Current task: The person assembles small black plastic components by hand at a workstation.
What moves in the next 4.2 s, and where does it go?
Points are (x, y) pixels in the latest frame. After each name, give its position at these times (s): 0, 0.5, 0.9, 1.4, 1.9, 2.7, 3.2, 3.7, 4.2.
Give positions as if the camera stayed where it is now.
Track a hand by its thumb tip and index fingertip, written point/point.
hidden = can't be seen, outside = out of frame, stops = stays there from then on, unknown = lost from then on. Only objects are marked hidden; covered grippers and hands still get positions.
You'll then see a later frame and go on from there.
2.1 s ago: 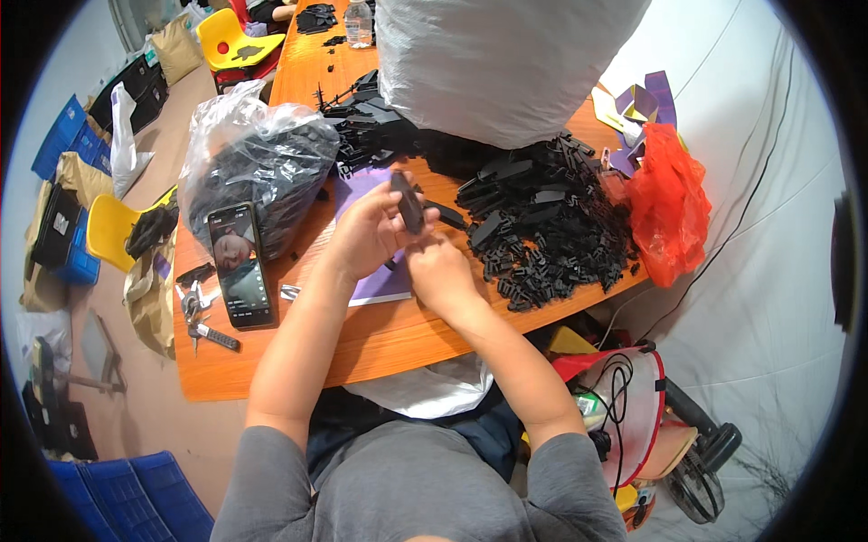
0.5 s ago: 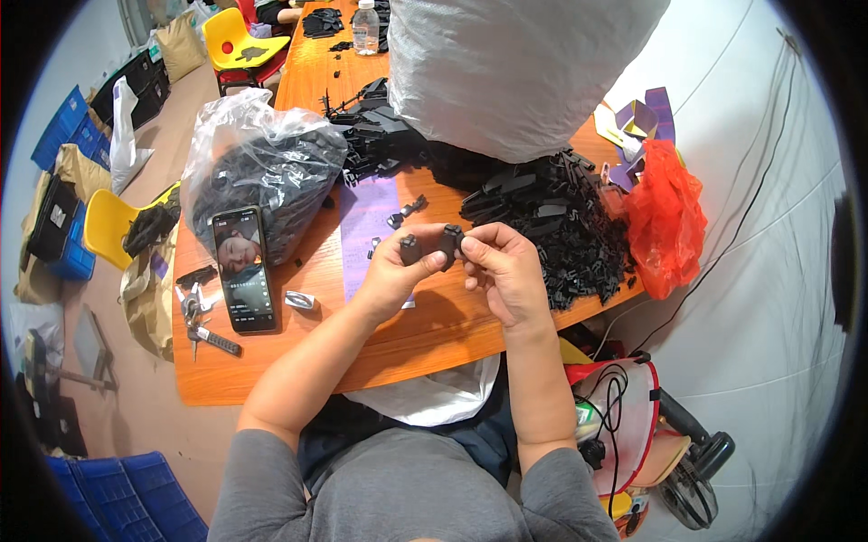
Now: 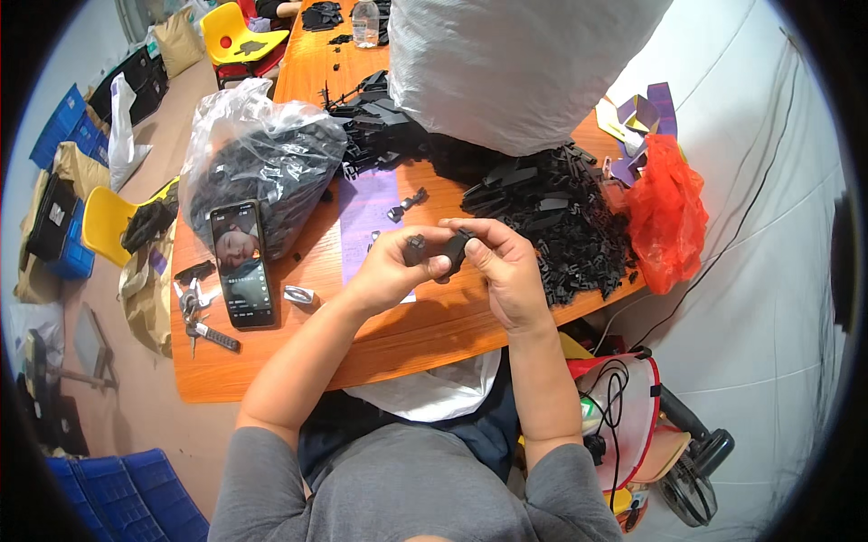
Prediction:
long black plastic piece: (415, 249) (394, 224) (390, 225) (403, 238) (399, 231) (406, 241) (410, 240) (367, 196) hidden
long black plastic piece: (453, 253) (427, 224) (419, 221) (433, 232) (429, 226) (438, 237) (445, 242) (399, 190) hidden
left hand: (448, 260)/(455, 241) (426, 227)/(427, 207) (420, 220)/(420, 215) (431, 235)/(431, 222) (427, 228)/(429, 219) (438, 244)/(436, 215) (443, 252)/(436, 216) (398, 192)/(389, 174) (472, 233)/(461, 211)
right hand: (467, 241)/(453, 223) (475, 230)/(476, 225) (503, 241)/(507, 241) (473, 240)/(471, 234) (455, 297)/(454, 290) (463, 250)/(463, 238) (465, 245)/(463, 246) (434, 246)/(433, 245) (425, 273)/(421, 254)

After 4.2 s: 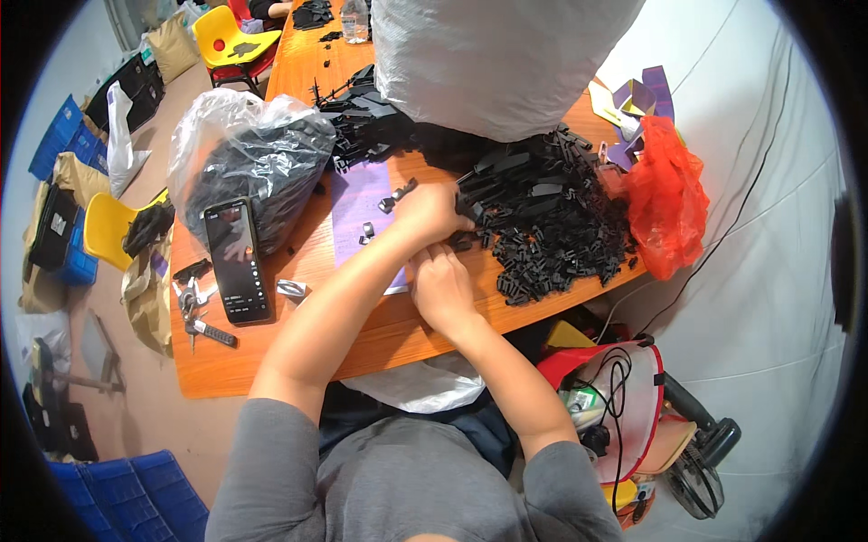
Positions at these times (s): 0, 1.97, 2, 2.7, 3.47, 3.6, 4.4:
bunch of black plastic pieces: hidden (416, 217) (417, 218) (414, 210) (400, 214) (404, 216) (389, 257)
left hand: (463, 221)/(452, 199) (443, 236)/(431, 201) (444, 237)/(432, 201) (436, 227)/(422, 197) (414, 217)/(408, 193) (415, 220)/(411, 196) (409, 294)/(425, 270)
right hand: (416, 263)/(411, 244) (446, 207)/(446, 204) (447, 208)/(447, 205) (447, 200)/(437, 187) (439, 223)/(438, 220) (440, 229)/(441, 226) (391, 249)/(391, 245)

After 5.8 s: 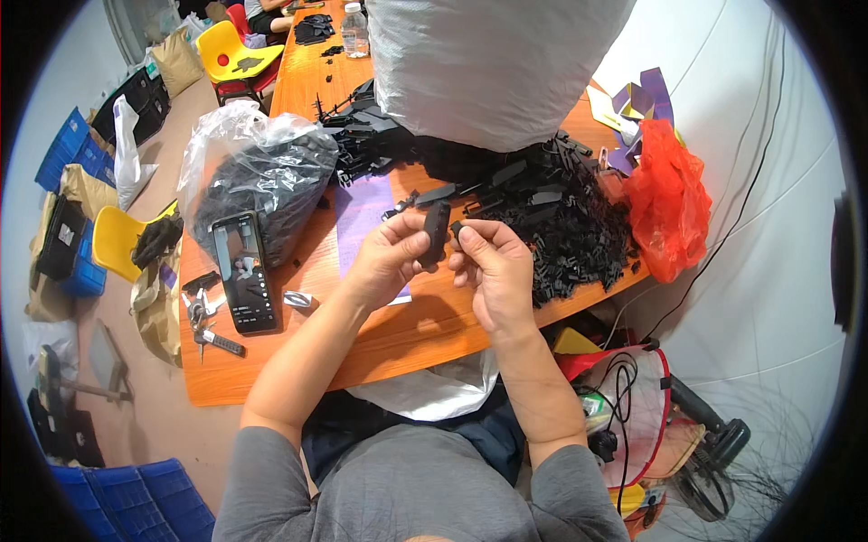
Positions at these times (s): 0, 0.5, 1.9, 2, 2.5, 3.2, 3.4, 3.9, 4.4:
long black plastic piece: (434, 233) (444, 240) (388, 207) (397, 208) (409, 216) (414, 216) (419, 222) (426, 227) (372, 197)
small black plastic clip: hidden hidden (429, 210) (434, 207) (427, 229) (434, 230) hidden hidden hidden
left hand: (421, 235)/(433, 225) (439, 257)/(444, 232) (383, 210)/(387, 195) (391, 212)/(392, 195) (402, 224)/(402, 200) (406, 226)/(406, 199) (415, 238)/(415, 208) (419, 240)/(420, 212) (372, 193)/(371, 182)
right hand: (469, 229)/(466, 226) (464, 232)/(464, 229) (439, 215)/(437, 204) (440, 214)/(431, 203) (430, 219)/(431, 236) (439, 227)/(439, 239) (442, 239)/(448, 246) (433, 243)/(434, 239) (399, 254)/(397, 227)

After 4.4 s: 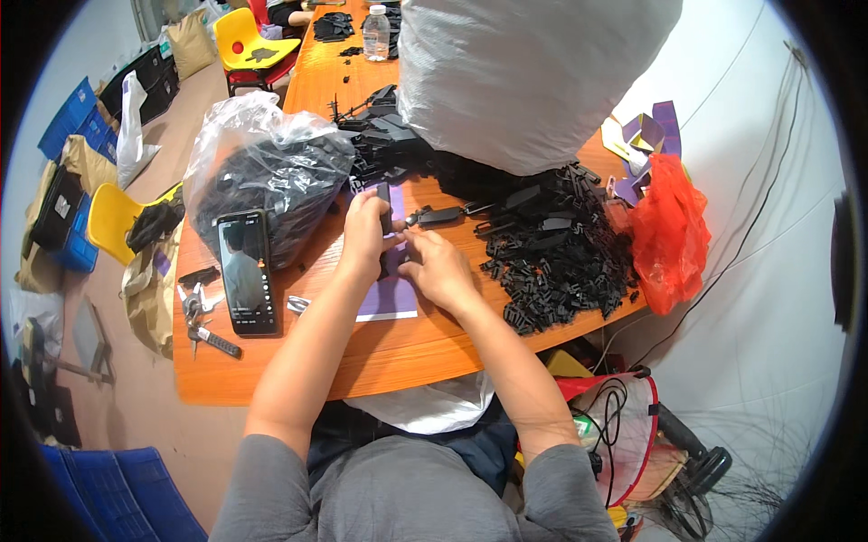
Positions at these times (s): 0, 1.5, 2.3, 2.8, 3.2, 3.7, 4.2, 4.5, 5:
long black plastic piece: (384, 207) (385, 240) (406, 259) (408, 256) (390, 245) (395, 248) (397, 252) (403, 257) (382, 222)
long black plastic piece: (441, 215) (423, 239) (445, 265) (443, 261) (422, 242) (429, 244) (434, 251) (438, 256) (407, 221)
small black plastic clip: hidden hidden hidden hidden hidden (458, 244) (450, 263) hidden hidden
left hand: (385, 204)/(384, 192) (413, 246)/(424, 224) (439, 270)/(441, 259) (437, 265)/(436, 255) (418, 240)/(422, 237) (423, 248)/(421, 242) (430, 257)/(423, 247) (436, 270)/(433, 259) (412, 217)/(410, 203)
right hand: (406, 267)/(406, 240) (449, 236)/(448, 239) (451, 253)/(439, 237) (466, 247)/(459, 242) (494, 269)/(499, 264) (463, 253)/(460, 239) (458, 261)/(455, 256) (456, 263)/(459, 263) (493, 251)/(490, 247)

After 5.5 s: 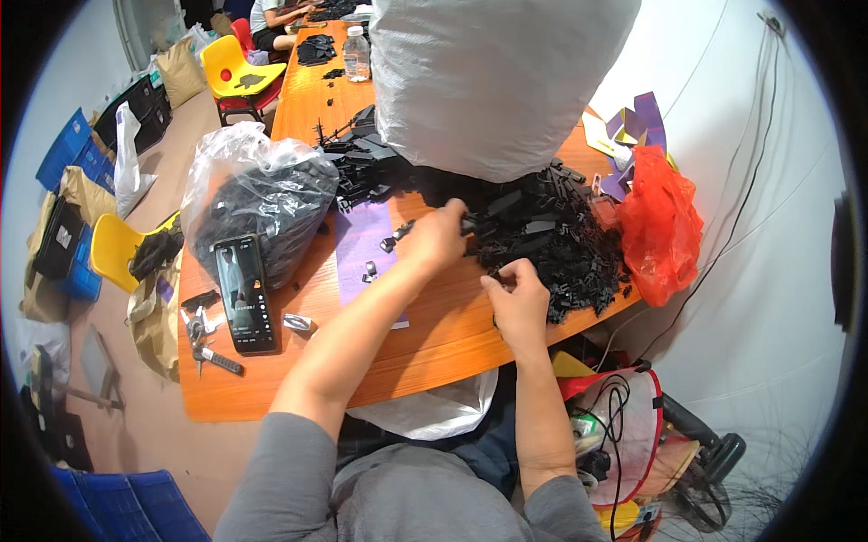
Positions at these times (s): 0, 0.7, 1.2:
bunch of black plastic pieces: (469, 225) (441, 243) (419, 264)
small black plastic clip: (496, 276) (478, 250) (446, 274)
left hand: (464, 235)/(456, 215) (452, 247)/(454, 226) (427, 270)/(426, 241)
right hand: (486, 279)/(501, 281) (483, 265)/(486, 255) (452, 276)/(454, 271)

